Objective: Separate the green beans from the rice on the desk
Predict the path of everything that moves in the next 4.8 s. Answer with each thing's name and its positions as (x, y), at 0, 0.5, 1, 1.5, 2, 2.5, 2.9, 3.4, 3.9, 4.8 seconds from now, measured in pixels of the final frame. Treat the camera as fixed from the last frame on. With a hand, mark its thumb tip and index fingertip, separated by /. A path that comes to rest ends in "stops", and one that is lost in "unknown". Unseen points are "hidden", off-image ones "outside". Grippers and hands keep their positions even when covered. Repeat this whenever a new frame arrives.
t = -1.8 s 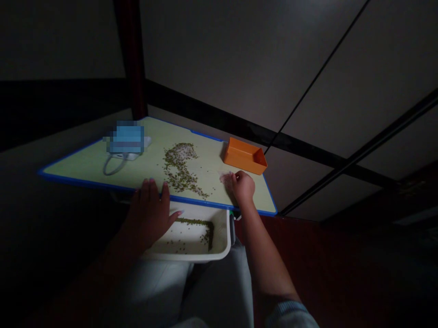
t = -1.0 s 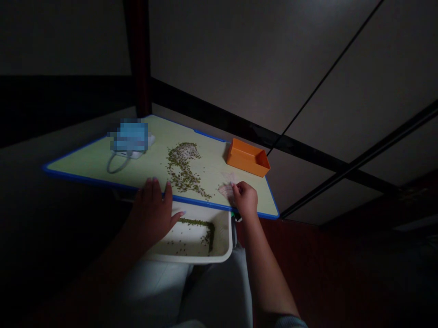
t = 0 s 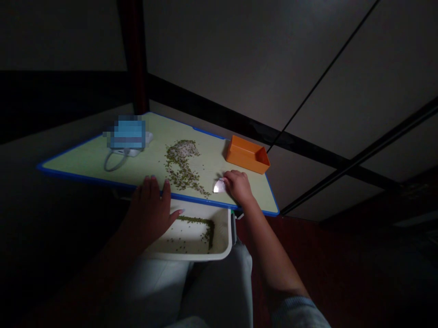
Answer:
small translucent pink scraper: (220, 186) (222, 192) (221, 196) (221, 188) (219, 185) (219, 190) (220, 193) (219, 187) (219, 184) (217, 191)
right hand: (222, 178)/(224, 180) (225, 186)/(226, 188) (226, 188)/(226, 193) (230, 182)/(229, 186) (227, 180)/(227, 184) (225, 183)/(224, 188) (225, 185)/(225, 192) (227, 181)/(226, 185) (227, 179)/(226, 183) (222, 184)/(221, 188)

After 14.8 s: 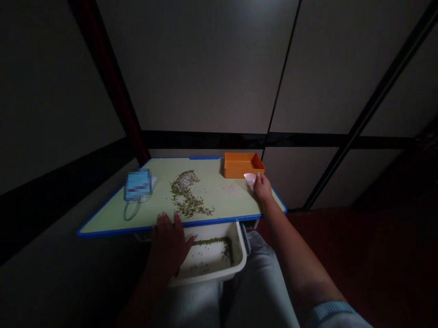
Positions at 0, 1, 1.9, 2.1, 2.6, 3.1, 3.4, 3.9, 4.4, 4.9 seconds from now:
small translucent pink scraper: (250, 179) (191, 207) (210, 204) (214, 202) (221, 196) (211, 204) (226, 201) (225, 205) (226, 210) (222, 209)
right hand: (259, 173)/(255, 182) (194, 205)/(198, 205) (213, 201)/(219, 199) (216, 200)/(221, 197) (226, 190)/(230, 193) (213, 195)/(217, 198) (230, 194)/(232, 200) (230, 197)/(232, 203) (227, 202)/(229, 205) (225, 201)/(229, 206)

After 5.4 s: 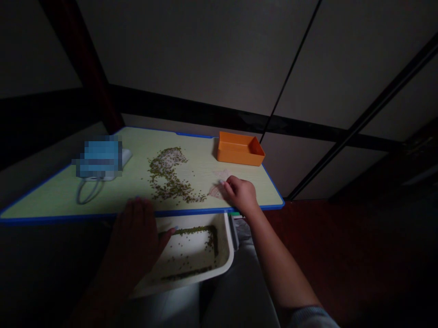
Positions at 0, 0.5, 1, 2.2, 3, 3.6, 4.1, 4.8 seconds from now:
small translucent pink scraper: (216, 190) (216, 190) (222, 184) (220, 184) (224, 181) (214, 190) (216, 194) (217, 199)
right hand: (223, 183)/(226, 187) (223, 182)/(224, 188) (230, 178)/(232, 182) (227, 178)/(230, 182) (232, 175)/(234, 181) (218, 183)/(223, 186) (219, 186)/(221, 191) (218, 190)/(221, 195)

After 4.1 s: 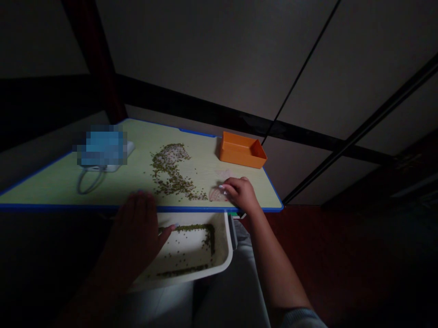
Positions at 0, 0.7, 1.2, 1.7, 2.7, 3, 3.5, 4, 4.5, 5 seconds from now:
right hand: (221, 185)/(222, 190) (220, 189)/(222, 194) (217, 188)/(223, 193) (229, 177)/(231, 185) (227, 179)/(231, 187) (226, 180)/(230, 188) (222, 182)/(225, 188) (221, 182)/(224, 188) (217, 185)/(221, 190) (220, 186)/(224, 192)

